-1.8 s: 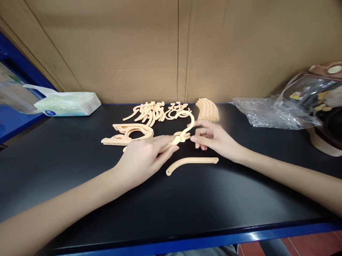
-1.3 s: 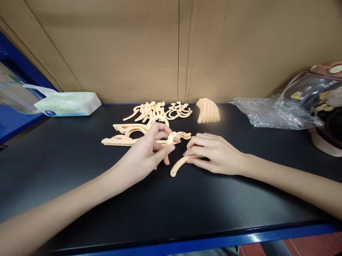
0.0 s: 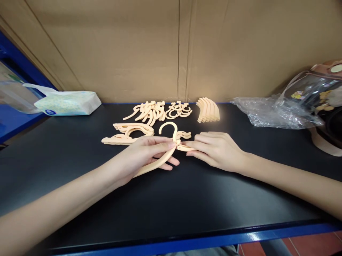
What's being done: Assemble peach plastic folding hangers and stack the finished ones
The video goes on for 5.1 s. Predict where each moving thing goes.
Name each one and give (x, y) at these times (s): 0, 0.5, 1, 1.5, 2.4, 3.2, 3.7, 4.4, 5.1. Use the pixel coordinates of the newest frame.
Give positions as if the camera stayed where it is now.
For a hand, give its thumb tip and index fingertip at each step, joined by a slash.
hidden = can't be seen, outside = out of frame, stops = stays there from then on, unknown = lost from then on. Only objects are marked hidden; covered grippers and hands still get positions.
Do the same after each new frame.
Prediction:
peach hanger hook with attached arm: (173, 147) (174, 148) (174, 149) (174, 150) (175, 151) (175, 152) (176, 151) (171, 161) (194, 152)
curved peach hanger arm: (191, 149) (192, 149) (192, 151) (191, 154) (190, 158) (189, 158) (190, 158) (199, 142) (197, 123)
left hand: (178, 144)/(180, 146) (179, 144)/(181, 148) (180, 147)/(184, 145) (181, 149)/(183, 146) (179, 152)/(185, 150) (181, 150)/(186, 154) (181, 152)/(183, 159) (180, 164)/(175, 163) (181, 163)/(183, 157)
right hand: (189, 153)/(186, 146) (189, 152)/(186, 147) (189, 154)/(189, 147) (189, 158)/(187, 150) (189, 161)/(185, 153) (190, 161)/(185, 153) (189, 160)/(185, 154) (188, 167)/(191, 126) (197, 134)/(198, 135)

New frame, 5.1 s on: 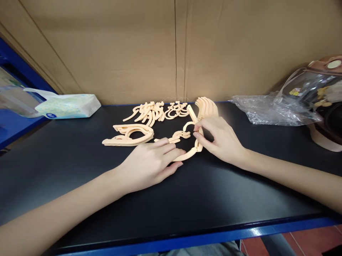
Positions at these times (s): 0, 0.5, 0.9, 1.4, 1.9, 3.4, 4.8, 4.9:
peach hanger hook with attached arm: (193, 151) (207, 148) (213, 147) (211, 149) (215, 136) (218, 136) stops
curved peach hanger arm: (196, 122) (198, 123) (199, 127) (200, 128) (201, 116) (200, 117) (201, 123) (201, 123)
small peach hanger clip: (168, 141) (172, 141) (175, 140) (178, 140) (175, 136) (175, 150) stops
small peach hanger clip: (180, 134) (180, 134) (179, 135) (180, 141) (181, 146) stops
left hand: (180, 162)/(182, 156) (178, 154)/(183, 148) (174, 150)/(179, 142) (171, 148)/(178, 144) (161, 143)/(178, 136) (179, 156)/(169, 157) stops
right hand: (196, 133)/(197, 135) (207, 128)/(197, 121) (207, 128)/(197, 127) (194, 151)/(198, 144) (191, 152)/(196, 151) (191, 151)/(191, 145) (191, 154)/(187, 148) (191, 154)/(186, 146)

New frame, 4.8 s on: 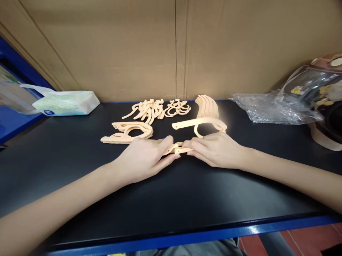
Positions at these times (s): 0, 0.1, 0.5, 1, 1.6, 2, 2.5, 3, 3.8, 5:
peach hanger hook with attached arm: (219, 134) (219, 134) (220, 134) (220, 135) (219, 135) (218, 136) (217, 137) (217, 137) (217, 137) (214, 141)
left hand: (177, 154)/(167, 154) (177, 154)/(167, 154) (178, 154)/(166, 153) (178, 153)/(166, 155) (176, 152)/(165, 154) (176, 155)/(165, 154) (176, 155)/(167, 154) (177, 155)/(165, 156) (179, 161)/(166, 158) (180, 159)/(172, 161)
right hand: (189, 152)/(185, 146) (190, 152)/(185, 145) (190, 152)/(188, 147) (190, 151)/(189, 147) (189, 153)/(187, 146) (189, 154)/(185, 147) (189, 156)/(184, 147) (190, 155)/(185, 148) (189, 156)/(190, 152) (189, 161)/(187, 151)

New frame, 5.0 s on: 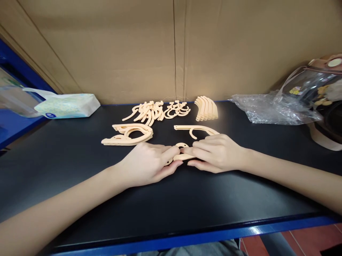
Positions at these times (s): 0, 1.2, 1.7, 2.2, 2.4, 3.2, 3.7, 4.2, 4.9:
peach hanger hook with attached arm: (214, 142) (204, 140) (203, 142) (202, 143) (202, 143) (201, 145) (201, 146) (191, 157) (176, 174)
curved peach hanger arm: (198, 127) (196, 113) (198, 115) (198, 116) (197, 116) (196, 118) (195, 120) (188, 128) (185, 144)
small peach hanger clip: hidden (171, 130) (179, 140) (183, 150) (183, 150) (185, 154) (178, 144) (170, 134) (170, 137)
left hand: (180, 160)/(172, 163) (161, 145)/(173, 147) (162, 148)/(172, 154) (176, 162)/(169, 158) (176, 163)/(173, 154) (173, 159)/(176, 151) (173, 160)/(180, 152) (170, 137)/(168, 126) (178, 149)/(173, 126)
right hand: (189, 162)/(187, 152) (202, 122)/(196, 124) (204, 126)/(197, 127) (204, 127)/(197, 129) (203, 127)/(196, 129) (201, 128)/(194, 126) (201, 130)/(193, 127) (192, 143)/(188, 139) (188, 166)/(178, 151)

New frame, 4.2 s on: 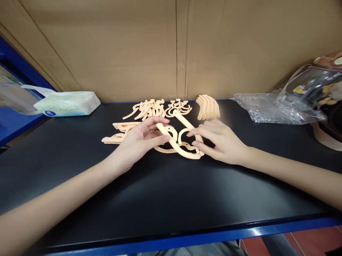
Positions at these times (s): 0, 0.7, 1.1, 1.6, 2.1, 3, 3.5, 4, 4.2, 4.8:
peach hanger hook with attached arm: (192, 156) (178, 173) (160, 171) (154, 151) (156, 147) stops
curved peach hanger arm: (190, 127) (187, 143) (185, 156) (178, 155) (178, 150) (181, 151) (181, 154) stops
small peach hanger clip: (172, 133) (171, 135) (174, 135) (179, 139) (182, 138) (184, 136) stops
small peach hanger clip: (182, 145) (182, 145) (195, 145) (210, 145) (208, 146) (210, 135) (211, 135) stops
left hand: (172, 136)/(170, 125) (180, 148)/(175, 125) (172, 145)/(174, 128) (176, 141)/(173, 137) (176, 138)/(176, 137) (186, 152)/(189, 148) (170, 118)/(167, 118) (161, 106)/(159, 112) (161, 107)/(159, 111) (160, 108)/(159, 109)
right hand: (194, 142)/(190, 138) (190, 166)/(180, 151) (192, 159)/(180, 146) (205, 137)/(204, 141) (216, 155)/(211, 159) (210, 134)/(209, 139) (210, 133)/(208, 139) (212, 134)/(211, 142) (212, 134)/(211, 141) (217, 136)/(210, 141)

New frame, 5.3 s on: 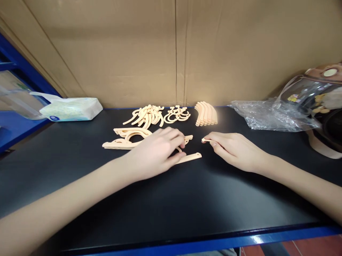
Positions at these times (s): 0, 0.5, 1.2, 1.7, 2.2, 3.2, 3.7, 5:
curved peach hanger arm: (179, 161) (178, 162) (179, 162) (180, 162) (180, 162) (183, 154) (184, 156) (185, 159)
small peach hanger clip: (185, 142) (182, 143) (178, 138) (178, 137) (180, 136) (178, 135) stops
small peach hanger clip: (209, 141) (209, 158) (210, 148) (209, 141) (207, 141) (208, 148) (208, 152) (210, 155)
left hand: (183, 151)/(182, 150) (177, 144)/(180, 144) (171, 141)/(174, 142) (168, 141)/(173, 143) (182, 152)/(181, 149) (187, 157)/(181, 160) (187, 160)/(186, 163) (188, 162)/(185, 166)
right hand: (212, 142)/(204, 144) (202, 159)/(198, 158) (205, 153)/(201, 144) (208, 143)/(204, 142) (207, 145)/(197, 140) (202, 154)/(206, 159) (201, 156)/(205, 157) (203, 158)/(209, 158)

